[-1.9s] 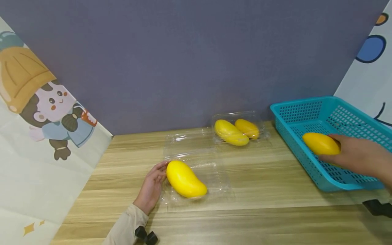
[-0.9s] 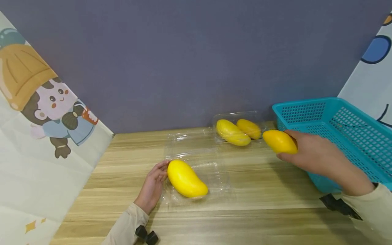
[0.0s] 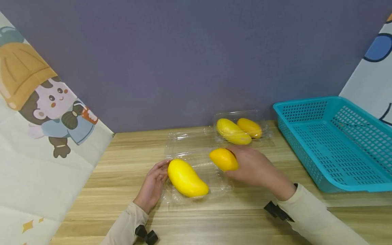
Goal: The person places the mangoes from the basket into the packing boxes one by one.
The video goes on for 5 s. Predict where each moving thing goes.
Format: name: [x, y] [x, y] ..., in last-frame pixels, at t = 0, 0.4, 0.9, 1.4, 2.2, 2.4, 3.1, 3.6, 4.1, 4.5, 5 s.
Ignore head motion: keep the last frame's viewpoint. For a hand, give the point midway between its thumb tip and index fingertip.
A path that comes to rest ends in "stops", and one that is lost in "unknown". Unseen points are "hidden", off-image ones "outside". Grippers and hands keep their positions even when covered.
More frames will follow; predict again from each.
small orange-yellow mango: [224, 159] [210, 164] [203, 169] [204, 171] [206, 170] [209, 172] [206, 174] stops
clear plastic clamshell box: [196, 169] [196, 170] [196, 169] [196, 169] [196, 169] [196, 169] [193, 170] [193, 170] [191, 164] [191, 164] [191, 168]
left hand: [168, 167] [168, 167] [169, 167] [169, 168] [169, 167] [167, 167] [163, 167] [163, 161] [160, 158] [156, 153] [150, 147]
right hand: [229, 161] [214, 165] [205, 170] [205, 171] [208, 169] [211, 159] [216, 152] [215, 149] [214, 147] [215, 142] [218, 134]

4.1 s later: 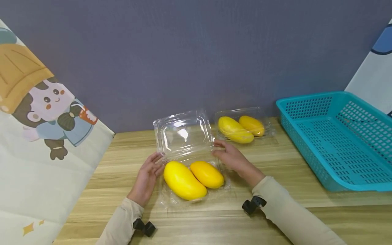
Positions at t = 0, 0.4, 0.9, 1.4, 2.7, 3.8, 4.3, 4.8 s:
small orange-yellow mango: [207, 174] [207, 174] [207, 174] [206, 169] [203, 161] [201, 158] stops
large yellow mango: [183, 182] [183, 182] [183, 182] [183, 175] [181, 165] stops
left hand: [160, 159] [155, 153] [149, 148] [151, 152] [160, 166] [162, 184] stops
right hand: [215, 146] [216, 141] [219, 134] [220, 137] [222, 157] [221, 172] stops

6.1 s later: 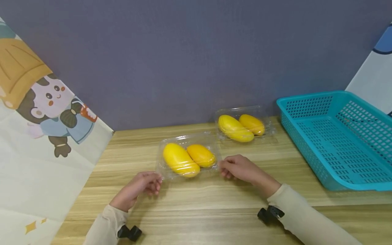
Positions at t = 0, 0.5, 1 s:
left hand: [162, 181] [170, 172] [183, 180]
right hand: [222, 168] [210, 168] [203, 177]

